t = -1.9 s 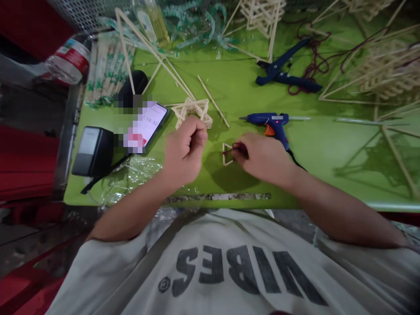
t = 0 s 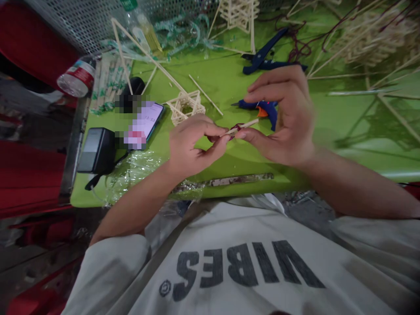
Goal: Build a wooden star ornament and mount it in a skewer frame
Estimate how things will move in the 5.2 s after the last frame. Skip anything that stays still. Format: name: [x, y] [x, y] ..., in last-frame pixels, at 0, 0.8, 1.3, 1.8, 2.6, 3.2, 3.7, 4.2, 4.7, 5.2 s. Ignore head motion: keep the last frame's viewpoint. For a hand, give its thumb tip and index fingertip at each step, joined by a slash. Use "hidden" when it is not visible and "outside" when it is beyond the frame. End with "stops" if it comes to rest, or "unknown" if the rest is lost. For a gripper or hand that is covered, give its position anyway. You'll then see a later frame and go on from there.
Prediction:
small stick triangle with purple string: [240, 129] [232, 121] [227, 117] [235, 120] [245, 132] [234, 130] [237, 125] [233, 121] [232, 116] [233, 116]
left hand: [232, 135]/[228, 138] [224, 126]/[217, 133] [221, 120]/[216, 127] [226, 124]/[220, 130] [237, 139]/[231, 139] [233, 131]/[225, 132] [236, 136]/[222, 131] [228, 122]/[217, 128] [222, 116]/[213, 126] [225, 121]/[215, 129]
right hand: [235, 137]/[242, 102] [255, 125]/[246, 133] [238, 131]/[238, 136] [250, 124]/[244, 118] [230, 147]/[251, 123] [235, 128]/[235, 125] [233, 133]/[225, 113] [228, 149]/[221, 107] [240, 130]/[239, 115] [260, 112]/[259, 123]

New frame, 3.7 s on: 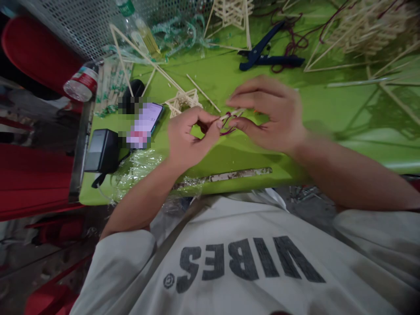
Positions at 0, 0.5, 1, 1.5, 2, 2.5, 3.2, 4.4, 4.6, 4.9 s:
small stick triangle with purple string: [230, 119] [226, 116] [225, 110] [226, 110] [226, 110] [229, 111] [224, 108] [220, 105] [223, 107] [222, 116]
left hand: [231, 131]/[217, 127] [222, 117]/[213, 124] [216, 112]/[210, 122] [219, 116]/[212, 125] [218, 115]/[210, 123] [221, 117]/[214, 125] [217, 114]/[209, 122] [212, 113]/[208, 119] [216, 117]/[209, 120] [218, 120]/[212, 124]
right hand: [228, 128]/[220, 109] [224, 144]/[216, 103] [235, 125]/[234, 111] [251, 106]/[254, 117] [251, 117]/[253, 109] [244, 114]/[258, 125] [236, 118]/[240, 107] [230, 128]/[244, 121] [239, 114]/[229, 105] [236, 130]/[221, 109]

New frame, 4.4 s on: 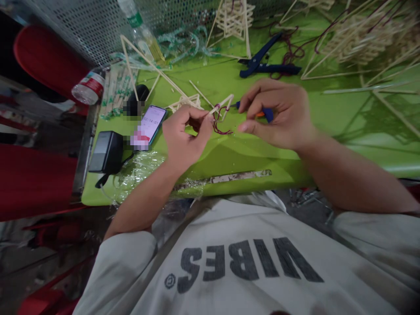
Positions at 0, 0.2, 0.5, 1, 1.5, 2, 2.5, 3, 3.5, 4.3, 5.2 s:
small stick triangle with purple string: [222, 109] [225, 112] [224, 120] [228, 117] [228, 124] [228, 133] [228, 133] [230, 132] [226, 114] [222, 116] [222, 114]
left hand: [215, 117]/[210, 123] [218, 121]/[212, 123] [221, 123]/[214, 127] [223, 122]/[215, 127] [224, 127]/[219, 118] [227, 126]/[226, 126] [222, 128]/[226, 118] [226, 131]/[227, 111] [222, 124]/[219, 119] [219, 136]/[222, 91] [217, 130]/[219, 93]
right hand: [232, 131]/[245, 124] [240, 118]/[230, 110] [237, 133]/[224, 113] [236, 122]/[228, 97] [233, 125]/[237, 126] [235, 127]/[238, 131] [236, 126]/[239, 130] [233, 127]/[238, 128] [235, 122]/[229, 122] [234, 124]/[230, 124] [228, 130]/[224, 129]

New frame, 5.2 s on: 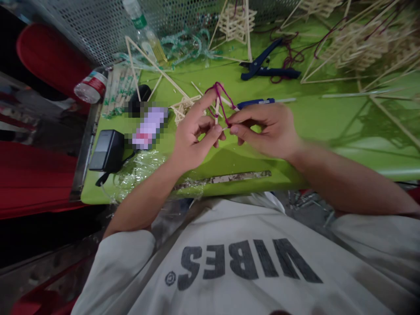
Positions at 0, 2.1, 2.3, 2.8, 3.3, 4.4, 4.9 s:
small stick triangle with purple string: [224, 115] [232, 113] [233, 113] [225, 108] [227, 108] [233, 112] [226, 109]
left hand: [219, 131]/[221, 94] [226, 125]/[205, 74] [228, 123]/[210, 79] [222, 121]/[191, 70] unknown
right hand: [229, 131]/[226, 130] [230, 141]/[227, 127] [230, 138]/[226, 125] [229, 137]/[227, 123] [228, 129]/[227, 127] [233, 134]/[227, 123] [231, 123]/[226, 118]

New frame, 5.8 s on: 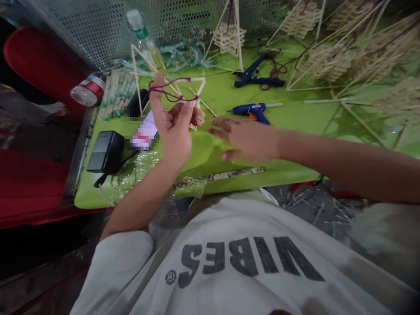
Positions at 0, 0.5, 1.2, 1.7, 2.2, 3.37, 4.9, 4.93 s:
left hand: [190, 97]/[152, 74] [187, 100]/[150, 67] [190, 105]/[170, 78] [194, 96]/[175, 82] [189, 106]/[170, 85] [190, 93]/[173, 85] [189, 87]/[172, 84] [189, 88]/[172, 84]
right hand: [218, 157]/[209, 133] [276, 179]/[313, 173] [267, 185]/[282, 179] [289, 193]/[293, 201] [263, 192]/[260, 182] [269, 180]/[280, 185] [234, 138]/[237, 139] [233, 138]/[237, 139]

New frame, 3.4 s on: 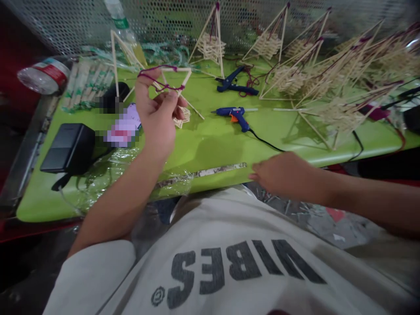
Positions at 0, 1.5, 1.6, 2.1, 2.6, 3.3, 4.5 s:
small stick triangle with purple string: [175, 80] [172, 81] [172, 80] [177, 83] [173, 80] [161, 86] [197, 131]
woven wooden stick star: [180, 116] [180, 116] [180, 116] [180, 116] [180, 116] [179, 124] [204, 141]
left hand: [178, 89]/[159, 80] [176, 83]/[158, 77] [176, 83]/[158, 78] [180, 90]/[164, 82] [176, 86]/[149, 62] [160, 85]/[134, 60] [185, 137]/[196, 119]
right hand: [249, 175]/[258, 180] [217, 138]/[220, 140] [216, 138]/[219, 140] [237, 141]/[243, 143] unknown

